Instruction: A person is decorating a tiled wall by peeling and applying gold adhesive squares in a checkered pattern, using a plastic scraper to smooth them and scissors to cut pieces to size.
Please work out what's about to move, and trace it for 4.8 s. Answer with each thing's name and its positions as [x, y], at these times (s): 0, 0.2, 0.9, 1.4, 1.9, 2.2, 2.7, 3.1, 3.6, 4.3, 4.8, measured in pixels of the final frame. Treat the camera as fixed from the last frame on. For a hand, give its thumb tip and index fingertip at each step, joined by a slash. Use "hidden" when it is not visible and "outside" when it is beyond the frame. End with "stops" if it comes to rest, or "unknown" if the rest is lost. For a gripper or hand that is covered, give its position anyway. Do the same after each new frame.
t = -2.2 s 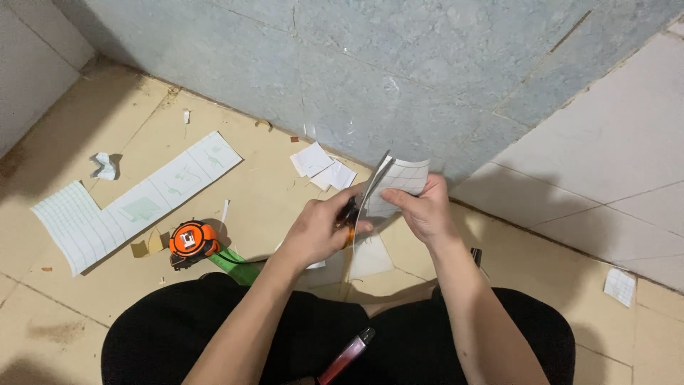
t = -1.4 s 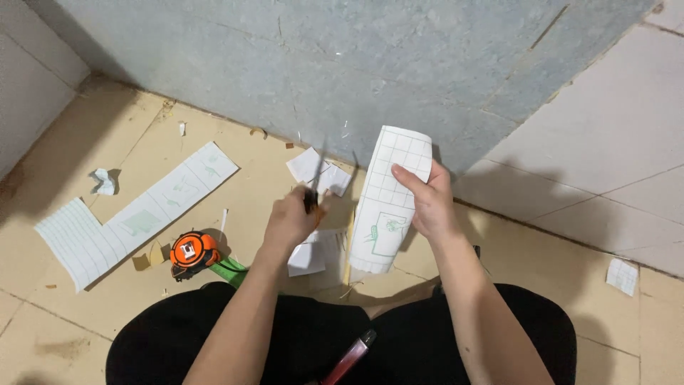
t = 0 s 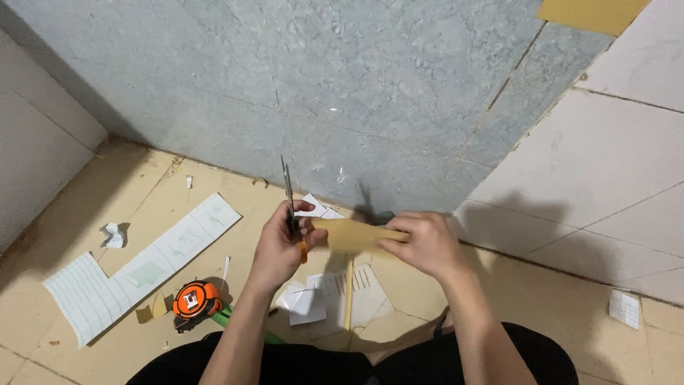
orange-handled scissors: [293, 216] [290, 214] [323, 225] [310, 191] outside outside outside [310, 80] [298, 219] [318, 262] [319, 264]
gold adhesive sheet with white grid backing: [369, 235] [376, 232] [374, 271] [386, 229] [401, 56] [389, 38] [393, 38] [396, 178] [374, 225] [400, 266] [396, 269]
left hand: [321, 234]/[310, 210] [307, 236]/[305, 206] [344, 262]/[340, 224] [357, 194]/[325, 165] outside outside outside [371, 110]/[338, 70] [335, 239]/[316, 218] [330, 284]/[308, 278] [331, 282]/[309, 287]
right hand: [383, 242]/[386, 231] [391, 230]/[386, 236] [366, 269]/[362, 250] [390, 225]/[393, 208] [431, 62]/[440, 10] [410, 44]/outside [412, 50]/outside [422, 141]/[428, 110] [345, 261]/[359, 256] [380, 240]/[377, 236] [375, 243]/[373, 239]

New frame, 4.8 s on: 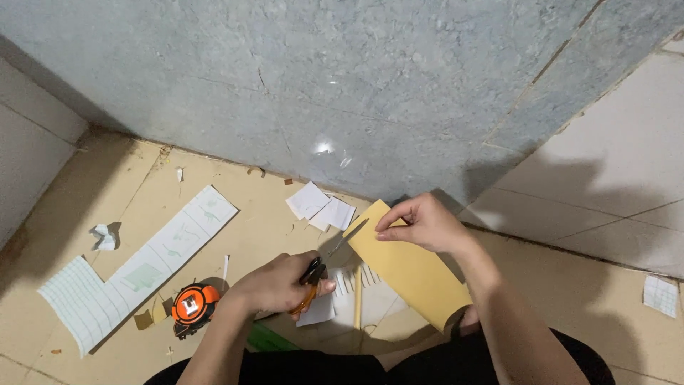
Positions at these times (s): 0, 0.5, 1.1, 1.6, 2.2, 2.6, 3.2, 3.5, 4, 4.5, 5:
orange-handled scissors: [323, 264] [326, 260] [327, 256] [330, 254] [332, 247] [302, 213] [306, 214] [317, 222] [325, 263] [326, 259] [327, 254]
gold adhesive sheet with white grid backing: [408, 265] [407, 265] [401, 269] [398, 270] [394, 268] [383, 244] [382, 228] [401, 254] [415, 247] [413, 247] [408, 247]
left hand: [336, 284]/[313, 290] [337, 284]/[324, 283] [338, 281]/[322, 279] [341, 275]/[322, 274] [345, 266]/[333, 262] [333, 235]/[322, 208] [339, 240]/[329, 205] [341, 248]/[341, 225] [331, 288]/[320, 267] [336, 288]/[324, 280] [335, 286]/[324, 273]
right hand: [384, 238]/[381, 234] [383, 242]/[380, 235] [377, 247]/[375, 240] [374, 250]/[372, 245] [374, 247]/[371, 242] [375, 223]/[391, 203] [342, 259]/[361, 209] [380, 246]/[395, 246] [391, 232]/[402, 233] [389, 234]/[401, 235] [385, 237]/[397, 236]

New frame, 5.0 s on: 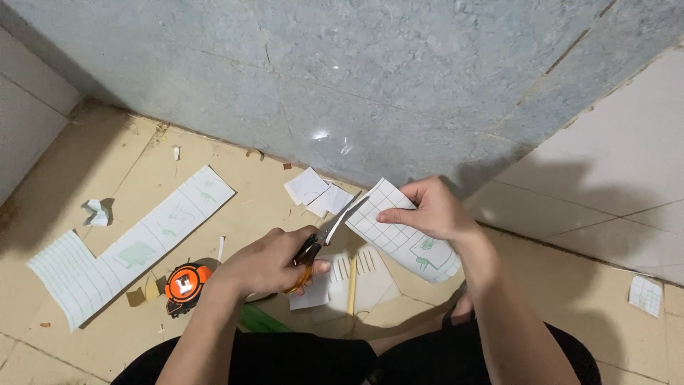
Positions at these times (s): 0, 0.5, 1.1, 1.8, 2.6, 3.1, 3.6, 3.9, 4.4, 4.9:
orange-handled scissors: [321, 234] [323, 229] [308, 226] [319, 232] [319, 229] [321, 229] [322, 225] [321, 226] [319, 225] [302, 201]
gold adhesive sheet with white grid backing: [403, 231] [396, 233] [399, 228] [398, 228] [395, 229] [390, 233] [386, 235] [384, 236] [379, 239] [374, 231]
left hand: [327, 266]/[316, 253] [326, 259]/[315, 248] [319, 254]/[313, 231] [325, 260]/[319, 242] [320, 259]/[315, 236] [324, 253]/[320, 234] [323, 252]/[320, 237] [322, 252]/[319, 241] [322, 248]/[317, 230] [305, 229]/[298, 207]
right hand: [380, 220]/[392, 220] [373, 223]/[386, 223] [382, 213]/[393, 214] [383, 214]/[389, 213] [377, 218]/[384, 215] [368, 220]/[381, 221] [362, 223]/[375, 223] [360, 224]/[373, 224] [355, 227]/[365, 225] [368, 196]/[370, 205]

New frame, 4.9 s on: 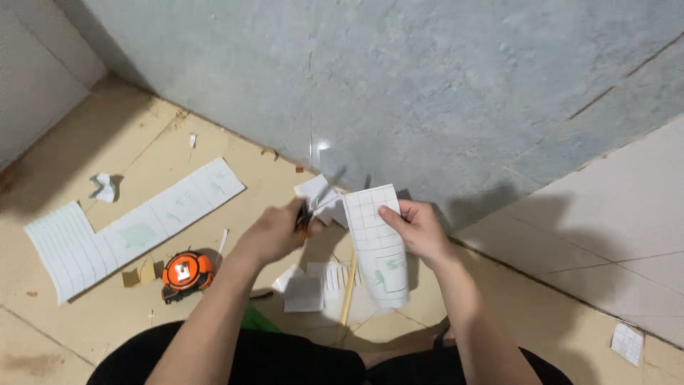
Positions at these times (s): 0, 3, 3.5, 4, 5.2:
orange-handled scissors: [312, 206] hidden [362, 274] stops
gold adhesive sheet with white grid backing: [378, 245] hidden [405, 226] [397, 235] [399, 212]

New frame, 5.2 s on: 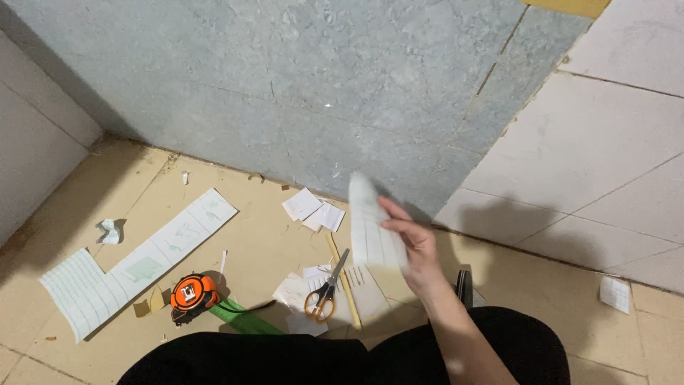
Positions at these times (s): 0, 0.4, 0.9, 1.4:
gold adhesive sheet with white grid backing: [375, 227] [380, 244] [371, 249] [366, 266]
right hand: [385, 235]/[382, 228] [385, 231]/[381, 224] [351, 265]/[350, 259] [353, 264]/[367, 266]

